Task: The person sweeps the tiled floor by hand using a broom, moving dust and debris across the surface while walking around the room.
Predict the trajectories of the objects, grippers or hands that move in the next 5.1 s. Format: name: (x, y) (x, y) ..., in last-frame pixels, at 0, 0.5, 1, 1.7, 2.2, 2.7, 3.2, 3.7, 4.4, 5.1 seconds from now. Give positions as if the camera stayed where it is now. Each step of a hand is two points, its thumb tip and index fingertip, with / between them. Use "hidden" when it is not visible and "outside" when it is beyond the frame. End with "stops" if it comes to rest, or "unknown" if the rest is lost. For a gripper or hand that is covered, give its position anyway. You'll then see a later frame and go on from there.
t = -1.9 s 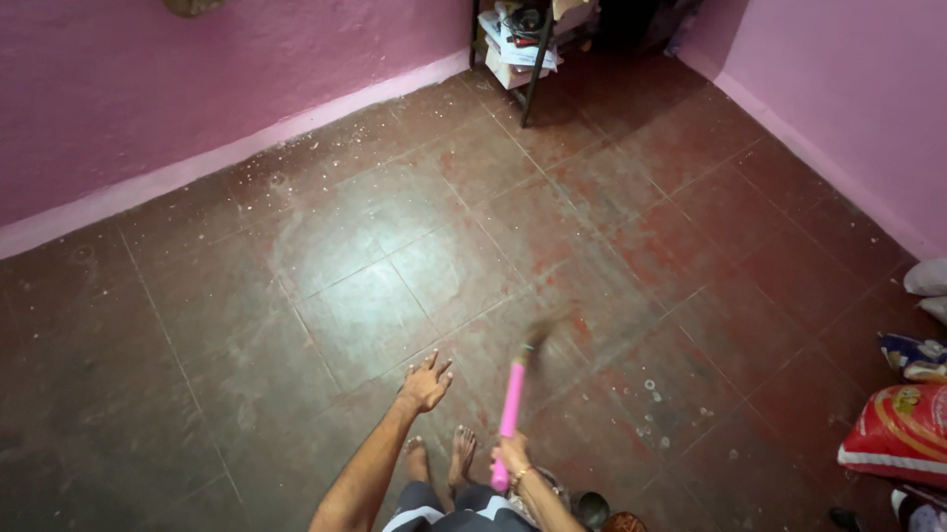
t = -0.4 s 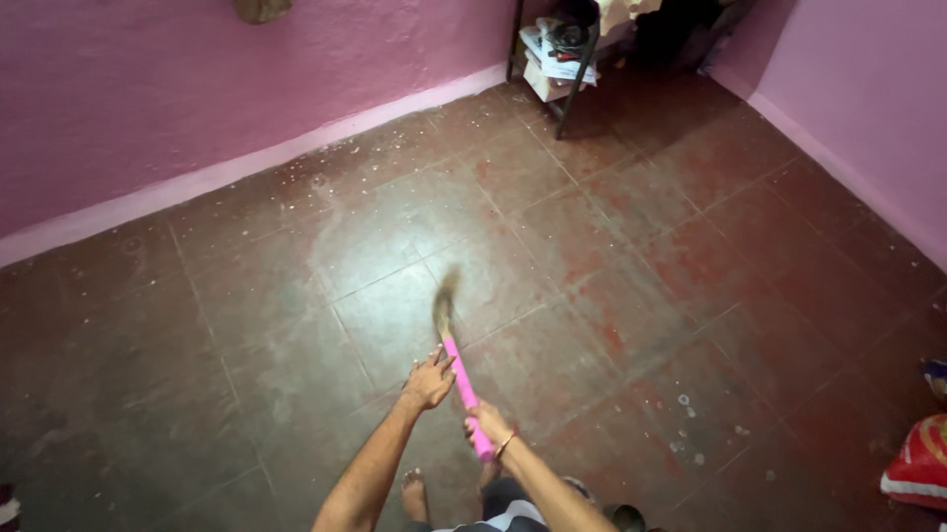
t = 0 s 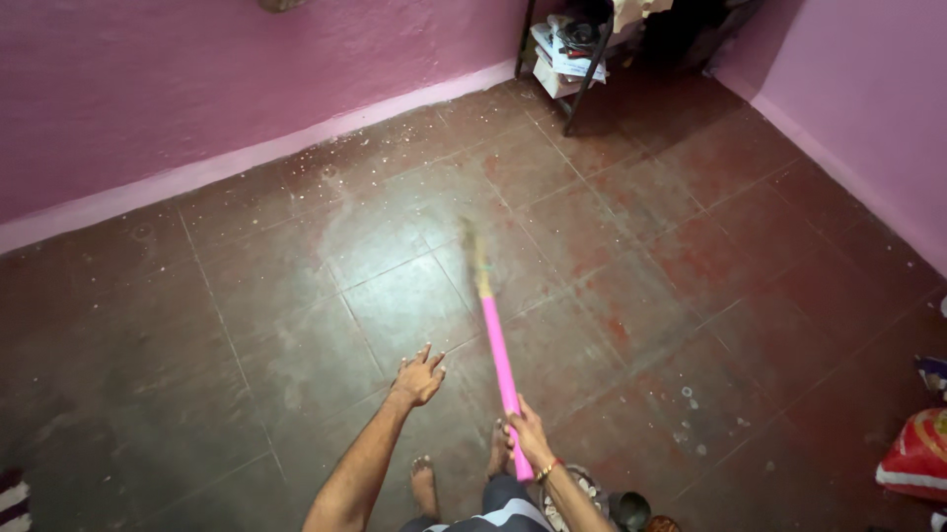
grass broom with pink handle: (491, 315) (498, 416) (423, 323) (463, 418) (431, 325) (504, 399) (419, 359) (499, 352) (412, 372) (505, 401)
left hand: (447, 369)/(445, 350) (436, 379)/(434, 359) (421, 379)/(419, 357) (410, 389)/(410, 368) (411, 383)/(411, 362) (411, 381)/(411, 361) (412, 380)/(411, 359) (408, 383)/(406, 362) (412, 388)/(411, 366) (407, 397)/(404, 375)
right hand: (508, 412)/(515, 386) (473, 452)/(476, 451) (452, 410)/(454, 385) (440, 450)/(442, 448) (451, 410)/(458, 385) (475, 454)/(478, 441) (438, 408)/(438, 404) (487, 443)/(505, 418) (433, 433)/(431, 415) (473, 451)/(476, 444)

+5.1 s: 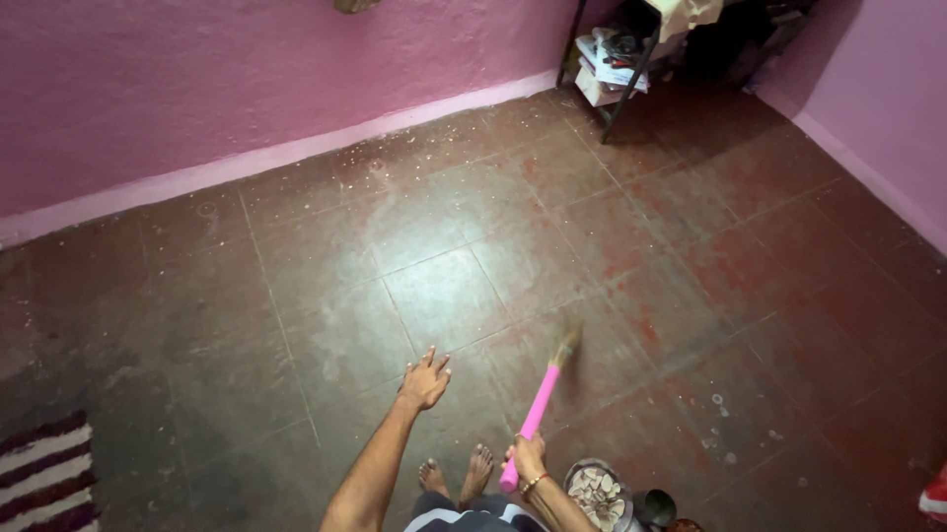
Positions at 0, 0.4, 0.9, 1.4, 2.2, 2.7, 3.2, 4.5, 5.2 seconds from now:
grass broom with pink handle: (547, 383) (463, 364) (414, 348) (451, 373) (397, 366) (396, 330) (361, 331) (366, 377) (330, 312)
left hand: (453, 370)/(450, 351) (437, 372)/(434, 353) (394, 367)/(387, 351) (384, 371)/(375, 355) (370, 353)/(358, 337) (369, 348)/(351, 335) (367, 345)/(347, 339) (353, 360)/(328, 362) (351, 374)/(325, 379)
right hand: (514, 428)/(517, 423) (466, 401)/(466, 396) (510, 405)/(497, 378) (524, 360)/(507, 359) (491, 348)/(469, 341) (454, 315)/(446, 313) (451, 342)/(431, 324) (432, 345)/(410, 347) (397, 310)/(383, 308)

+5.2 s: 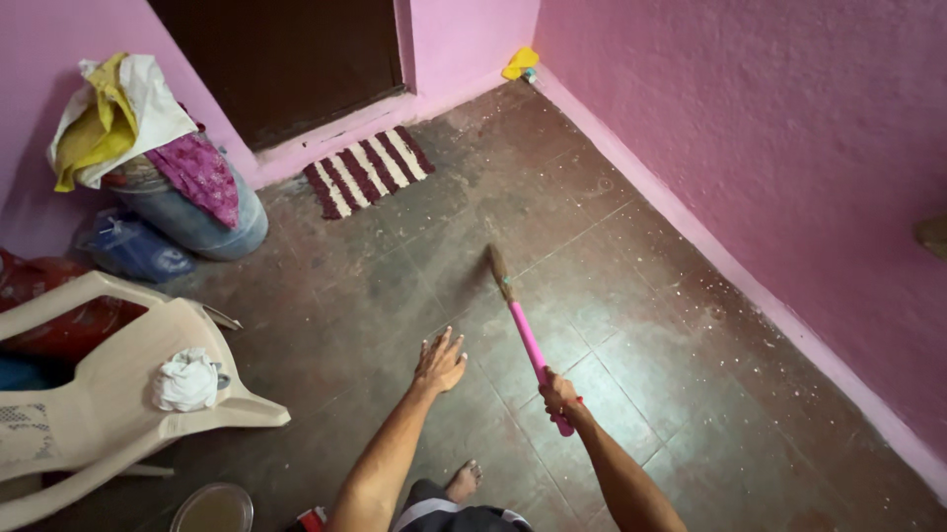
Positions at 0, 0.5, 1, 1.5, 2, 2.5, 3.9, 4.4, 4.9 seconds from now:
grass broom with pink handle: (521, 321) (442, 402) (505, 393) (463, 433) (523, 459) (506, 405) (578, 531) (603, 409) (505, 472)
left hand: (466, 355)/(461, 333) (454, 365)/(447, 342) (440, 405)/(430, 381) (434, 443)/(424, 417) (437, 452)/(426, 426) (441, 454)/(428, 429) (490, 462)/(475, 437) (500, 464)/(483, 439) (500, 476)/(482, 451)
right hand: (538, 385)/(538, 370) (504, 465)/(498, 440) (545, 437)/(540, 432) (545, 508)/(531, 482) (591, 493)/(585, 479) (583, 482)/(574, 463) outside/(653, 525) (635, 457)/(626, 438) outside/(573, 517)

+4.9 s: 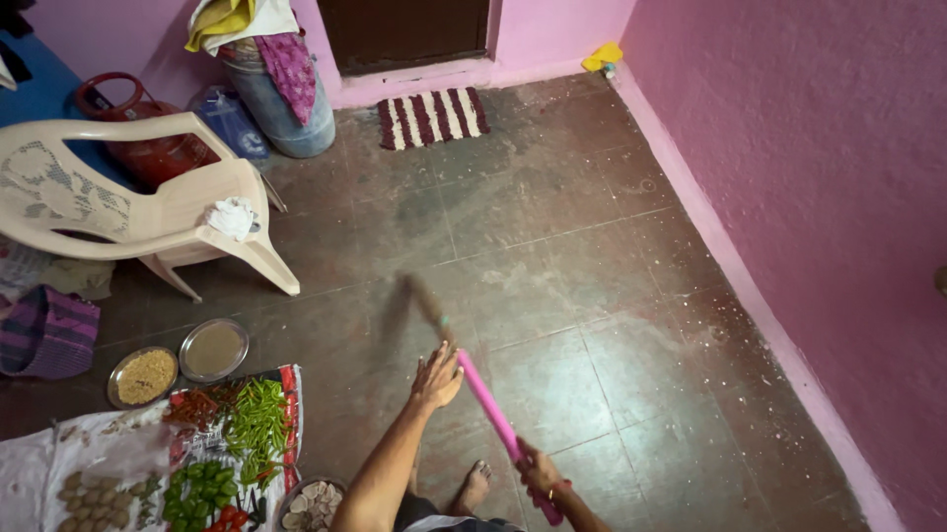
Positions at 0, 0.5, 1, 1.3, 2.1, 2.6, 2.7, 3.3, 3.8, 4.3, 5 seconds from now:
grass broom with pink handle: (469, 371) (529, 369) (468, 345) (420, 400) (442, 329) (408, 384) (431, 354) (380, 312) (424, 297) (417, 238) (459, 228)
left hand: (462, 369)/(456, 347) (443, 373)/(436, 351) (427, 376)/(419, 354) (416, 373)/(407, 351) (382, 367)/(372, 347) (362, 355)/(353, 336) (357, 354)/(347, 334) (347, 333)/(338, 316) (354, 314)/(345, 298) (365, 279)/(356, 267) (377, 270)/(368, 259)
right hand: (513, 458)/(514, 431) (552, 416)/(550, 405) (501, 426)/(505, 404) (485, 465)/(481, 443) (466, 401)/(470, 384) (454, 430)/(455, 416) (464, 385)/(463, 410) (417, 368)/(420, 352) (451, 324)/(453, 341) (444, 294)/(445, 290) (478, 250)/(473, 270)

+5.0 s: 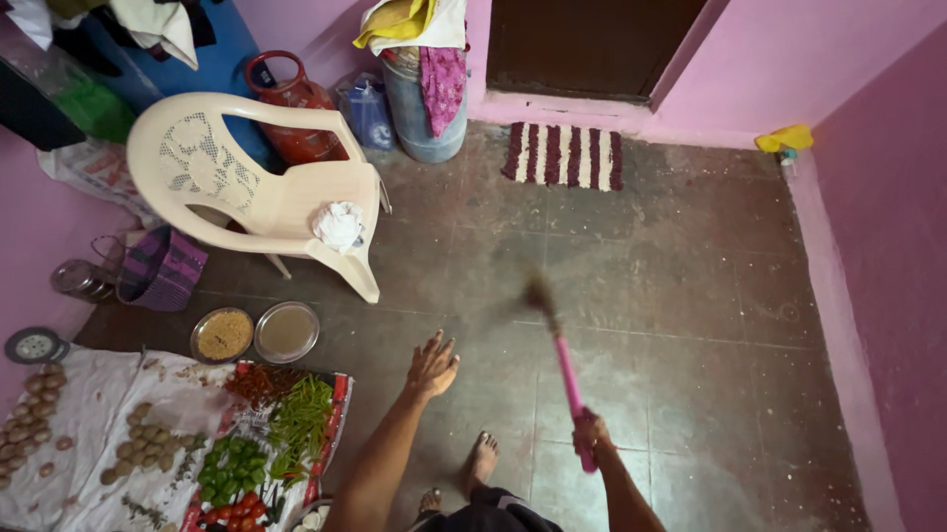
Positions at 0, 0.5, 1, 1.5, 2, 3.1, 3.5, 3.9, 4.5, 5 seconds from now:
grass broom with pink handle: (564, 352) (508, 317) (522, 351) (572, 291) (466, 351) (447, 321) (548, 270) (522, 261) (513, 297) (554, 237)
left hand: (457, 357)/(451, 337) (464, 348)/(456, 327) (462, 343)/(453, 322) (466, 334)/(457, 314) (464, 331)/(455, 309) (450, 323)/(443, 303) (433, 312)/(426, 294) (447, 301)/(441, 283) (443, 282)/(439, 264) (440, 269)/(436, 253)
right hand: (578, 388)/(564, 408) (525, 393)/(529, 372) (552, 405)/(549, 397) (577, 343)/(565, 364) (503, 399)/(503, 382) (484, 367)/(483, 356) (541, 303)/(540, 312) (522, 315)/(516, 332) (546, 340)/(540, 359) (543, 286)/(536, 298)

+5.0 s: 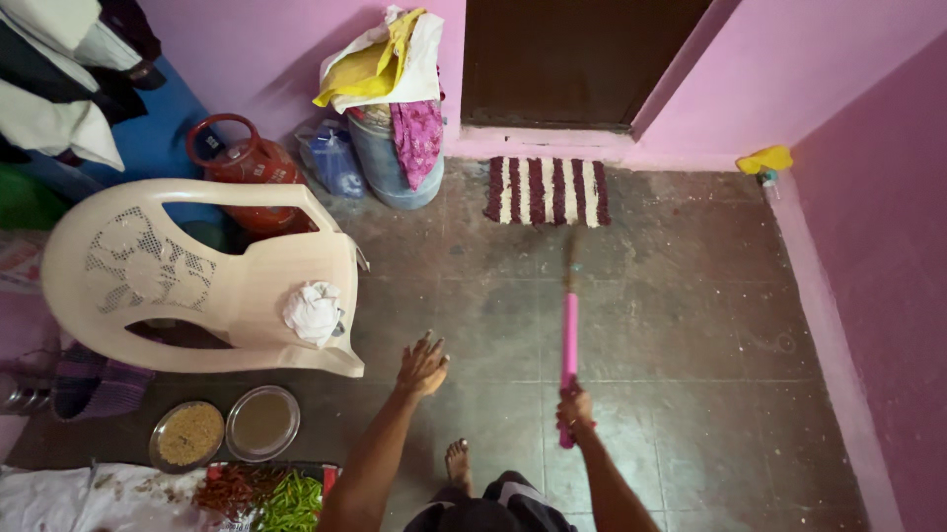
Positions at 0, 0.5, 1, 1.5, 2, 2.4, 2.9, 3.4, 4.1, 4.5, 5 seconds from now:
grass broom with pink handle: (571, 312) (458, 365) (515, 271) (462, 309) (515, 209) (482, 216) (504, 192) (491, 146) (525, 143) (597, 150) (585, 143)
left hand: (450, 356)/(442, 335) (457, 350)/(448, 328) (454, 331)/(443, 312) (468, 298)/(458, 280) (461, 263)/(451, 247) (465, 240)/(457, 223) (464, 197)/(458, 182) (463, 188)/(457, 172) (489, 179)/(483, 163) (504, 179)/(499, 166) (527, 176)/(523, 161)
right hand: (566, 369)/(559, 382) (504, 408)/(494, 388) (526, 320)/(522, 341) (511, 348)/(506, 332) (522, 253)/(520, 257) (517, 268)/(512, 256) (518, 233)/(520, 227) (518, 191)/(518, 186) (541, 202)/(544, 195) (585, 188)/(583, 190) (592, 201)/(594, 195)

